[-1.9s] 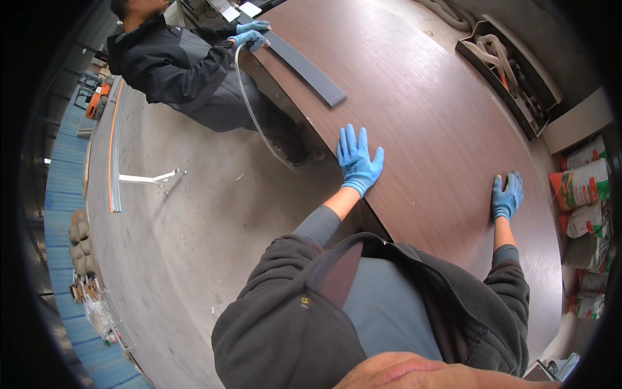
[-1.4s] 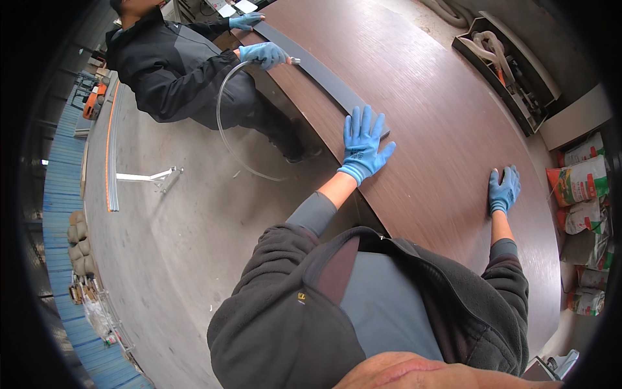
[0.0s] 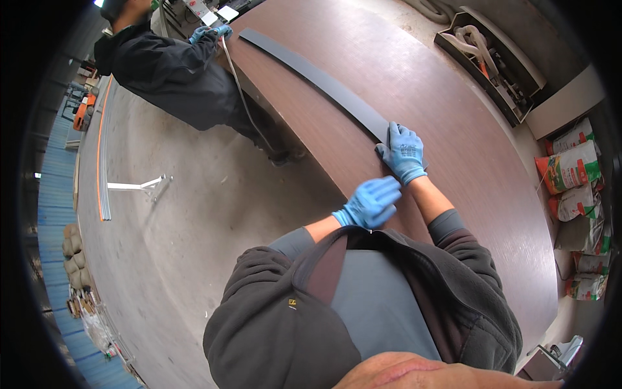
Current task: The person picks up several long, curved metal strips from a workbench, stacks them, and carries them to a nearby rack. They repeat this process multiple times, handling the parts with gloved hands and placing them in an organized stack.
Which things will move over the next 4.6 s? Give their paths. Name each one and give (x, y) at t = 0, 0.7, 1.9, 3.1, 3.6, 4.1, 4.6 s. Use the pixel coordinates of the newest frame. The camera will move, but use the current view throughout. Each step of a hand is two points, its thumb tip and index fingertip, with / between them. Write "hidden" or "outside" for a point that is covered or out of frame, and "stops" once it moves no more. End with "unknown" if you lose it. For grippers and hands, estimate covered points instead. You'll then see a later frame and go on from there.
long grey strip with three holes and white label: (309, 72) (334, 90) (374, 162) (371, 179) (373, 177) (398, 185) (403, 195)
left hand: (393, 207)/(398, 192) (365, 174)/(363, 159) (414, 249)/(439, 223) (328, 178)/(336, 143) (271, 130)/(257, 113) (379, 205)/(393, 172) (379, 199)/(398, 176)
right hand: (378, 146)/(392, 121) (410, 148)/(414, 152) (454, 260)/(466, 236) (451, 240)/(467, 220) (453, 239)/(469, 219) (379, 220)/(397, 184) (469, 254)/(491, 240)

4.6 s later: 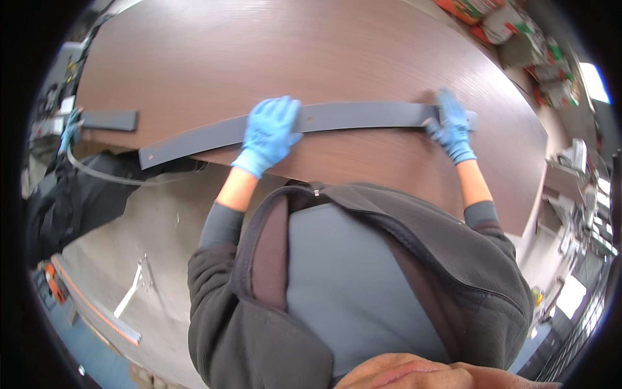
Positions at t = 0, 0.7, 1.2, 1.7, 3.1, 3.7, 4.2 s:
long grey strip with three holes and white label: (311, 119) (318, 49) (311, 35) (315, 42) stops
long plain grey strip with white label: (107, 121) (107, 121) (151, 107) (152, 115) (267, 143) (243, 149) (234, 146)
left hand: (297, 135)/(297, 101) (238, 105)/(201, 94) (237, 107)/(201, 98) (260, 126)/(250, 108) (184, 128)/(162, 115) (270, 154)/(256, 113) (177, 185)/(170, 190)
right hand: (426, 122)/(440, 97) (364, 80)/(379, 52) (343, 62)/(357, 34) (267, 126)/(258, 102) (398, 135)/(395, 132) (371, 154)/(371, 129) (369, 152)/(371, 125)

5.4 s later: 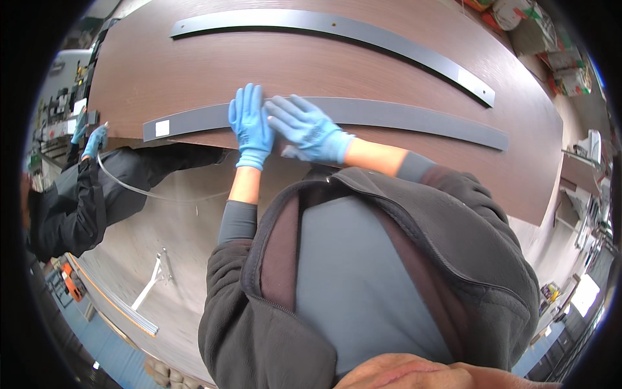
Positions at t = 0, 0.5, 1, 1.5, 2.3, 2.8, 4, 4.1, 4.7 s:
long grey strip with three holes and white label: (333, 24) (333, 24) (333, 24) (330, 30) (357, 31) (358, 27) (417, 91) (420, 94) (433, 99)
long plain grey strip with white label: (335, 111) (336, 111) (345, 112) (401, 103) stops
left hand: (266, 109)/(258, 87) (259, 110)/(254, 88) (286, 120)/(266, 88) (379, 96)/(365, 49) (371, 67)/(345, 20) (346, 41)/outside (436, 90)/(419, 77) (437, 90)/(422, 77) (401, 87)/(415, 75)
right hand: (286, 156)/(275, 117) (522, 176)/(532, 189) (500, 128)/(511, 123) (365, 62)/(367, 30) (459, 87)/(476, 65) (445, 72)/(452, 45) (498, 137)/(499, 132) (499, 136)/(499, 132) (489, 145)/(499, 134)

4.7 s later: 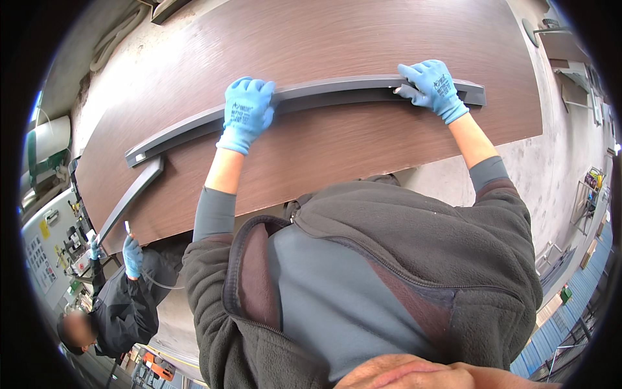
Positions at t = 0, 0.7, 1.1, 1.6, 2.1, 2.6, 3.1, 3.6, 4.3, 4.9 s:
long grey strip with three holes and white label: (306, 91) (292, 64) (294, 61) (288, 59) (277, 63) (253, 71) (253, 71) (253, 71) (253, 71) (249, 78)
grey strip with green and white labels: (127, 197) (127, 197) (127, 197) (127, 197) (127, 197) (127, 197) (213, 200) (281, 148) (326, 126) (328, 128)
left hand: (269, 106)/(272, 87) (269, 84)/(267, 48) (267, 87)/(261, 51) (265, 85)/(259, 50) (262, 85)/(257, 51) (238, 95)/(207, 72) (253, 164)/(223, 141) (324, 128)/(313, 124) (284, 161)/(255, 131) (227, 112)/(199, 79)
right hand: (397, 91)/(402, 70) (383, 63)/(374, 31) (387, 51)/(386, 24) (467, 48)/(457, 31) (482, 48)/(486, 38) (330, 83)/(330, 56) (346, 145)/(324, 119) (400, 107)/(395, 83) (333, 150)/(322, 122) (353, 62)/(342, 22)

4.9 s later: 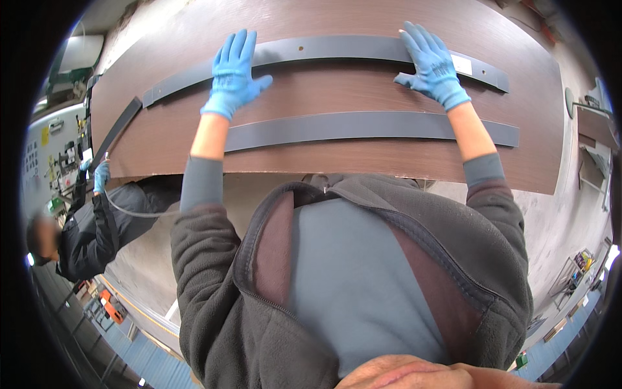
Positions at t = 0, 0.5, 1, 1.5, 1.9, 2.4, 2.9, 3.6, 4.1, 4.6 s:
long grey strip with three holes and white label: (303, 48) (329, 48) (319, 64) (319, 64) (319, 64) hidden hidden hidden hidden hidden
grey strip with green and white labels: (355, 124) (355, 124) (354, 123) (351, 105) (334, 73) (296, 54) (303, 57) (303, 57) hidden hidden
shorter grey strip with white label: (115, 131) (115, 131) (115, 131) (115, 131) (115, 131) (115, 131) (238, 120) (314, 73) (334, 56) (331, 56)
left hand: (266, 76)/(253, 33) (260, 81)/(250, 45) (303, 133)/(302, 105) (305, 119)/(301, 81) (292, 88)/(289, 50) (240, 73)/(237, 45) (246, 109)/(226, 85) (258, 87)/(250, 52) (278, 73)/(275, 38) (277, 73)/(280, 42)
right hand: (403, 72)/(407, 32) (389, 101)/(387, 63) (415, 132)/(421, 115) (420, 128)/(421, 97) (417, 98)/(418, 69) (353, 67)/(347, 40) (307, 134)/(301, 106) (421, 90)/(417, 67) (417, 81)/(415, 45) (429, 77)/(416, 39)

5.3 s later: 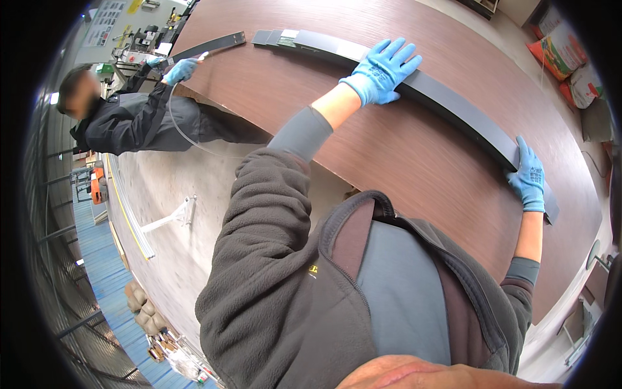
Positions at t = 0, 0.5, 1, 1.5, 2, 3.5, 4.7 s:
grey strip with drilled holes: (206, 48) (206, 48) (206, 48) (206, 48) (206, 48) (457, 100) (433, 92)
left hand: (397, 92)/(419, 58) (392, 103)/(406, 64) (390, 92)/(401, 53) (390, 91)/(401, 54) (351, 81)/(324, 48) (404, 85)/(410, 57) (383, 114)/(378, 86)
right hand: (512, 171)/(519, 135) (513, 172)/(520, 137) (514, 173)/(520, 139) (515, 174)/(521, 139) (511, 168)/(522, 133) (490, 149)/(503, 117) (492, 152)/(503, 116)

